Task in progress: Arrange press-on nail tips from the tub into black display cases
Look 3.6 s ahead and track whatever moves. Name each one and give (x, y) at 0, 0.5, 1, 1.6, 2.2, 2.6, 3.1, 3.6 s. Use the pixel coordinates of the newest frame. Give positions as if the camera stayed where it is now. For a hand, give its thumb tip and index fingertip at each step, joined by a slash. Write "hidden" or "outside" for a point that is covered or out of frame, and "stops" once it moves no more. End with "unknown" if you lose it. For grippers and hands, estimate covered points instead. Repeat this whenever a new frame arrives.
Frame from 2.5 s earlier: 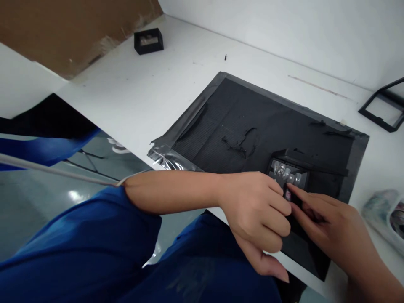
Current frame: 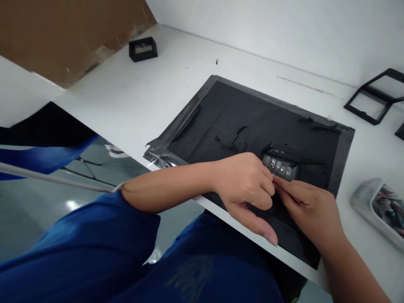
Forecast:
left hand: (272, 245)/(244, 201) (278, 184)/(240, 180) (275, 196)/(248, 191) (275, 201)/(250, 195) (284, 222)/(253, 197) (284, 220)/(255, 198) (285, 218)/(255, 197) (285, 220)/(253, 196)
right hand: (280, 185)/(268, 177) (282, 189)/(272, 180) (284, 181)/(282, 172) (285, 174)/(284, 171) unknown

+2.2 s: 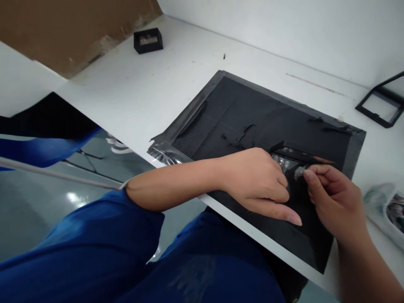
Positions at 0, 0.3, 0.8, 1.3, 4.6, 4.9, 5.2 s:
left hand: (296, 226)/(262, 199) (296, 224)/(263, 199) (297, 222)/(263, 198) (296, 224)/(260, 197) (291, 221)/(269, 207) (293, 221)/(270, 207) (293, 217)/(271, 206)

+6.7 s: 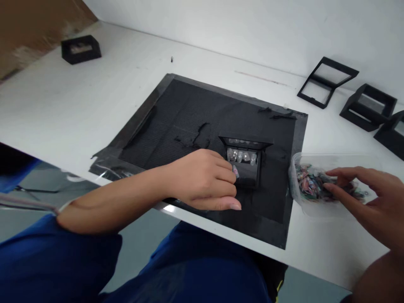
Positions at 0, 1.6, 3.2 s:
right hand: (329, 186)/(328, 174) (344, 181)/(347, 165) unknown

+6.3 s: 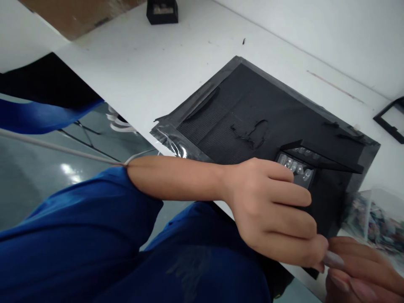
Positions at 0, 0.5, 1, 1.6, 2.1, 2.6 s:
silvery press-on nail tip: (334, 260) (343, 256) (343, 273) (316, 217) hidden hidden
left hand: (319, 274)/(300, 245) (334, 275)/(328, 262) outside/(325, 263) (376, 173)/(327, 223) (341, 201)/(292, 222) (300, 275)/(266, 211)

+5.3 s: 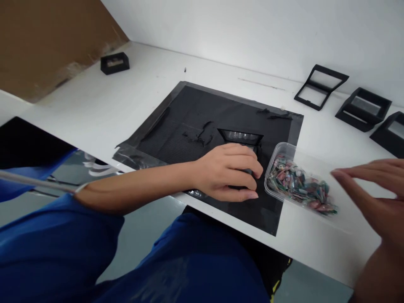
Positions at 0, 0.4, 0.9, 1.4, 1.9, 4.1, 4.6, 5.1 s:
clear plastic tub of nail tips: (307, 185) (309, 180) (305, 179) (305, 185) (327, 172) stops
blue-grey glitter press-on nail tip: hidden hidden hidden (323, 187) (314, 214) (270, 196) (283, 200) (281, 204)
left hand: (257, 197)/(253, 191) (291, 214)/(278, 196) (285, 214)/(272, 200) (295, 217)/(279, 205) (305, 222)/(308, 213) (266, 214)/(262, 211) (285, 206)/(270, 208) (282, 211)/(270, 211)
right hand: (329, 175)/(333, 176) (304, 188)/(296, 176) (303, 188)/(294, 183) (324, 193)/(326, 186) (315, 215)/(314, 210) (278, 206)/(288, 189) (279, 201)/(274, 181) unknown

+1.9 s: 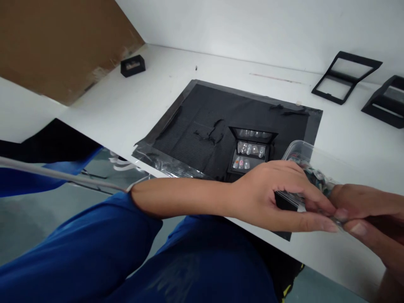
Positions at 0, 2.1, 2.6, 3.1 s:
blue-grey glitter press-on nail tip: (338, 222) (287, 200) (303, 206) (300, 210)
left hand: (329, 231)/(332, 221) (282, 219)/(278, 215) (305, 212)/(287, 213) (301, 217)/(288, 216)
right hand: (339, 223)/(338, 218) (294, 210)/(311, 195) (296, 204)/(293, 185) unknown

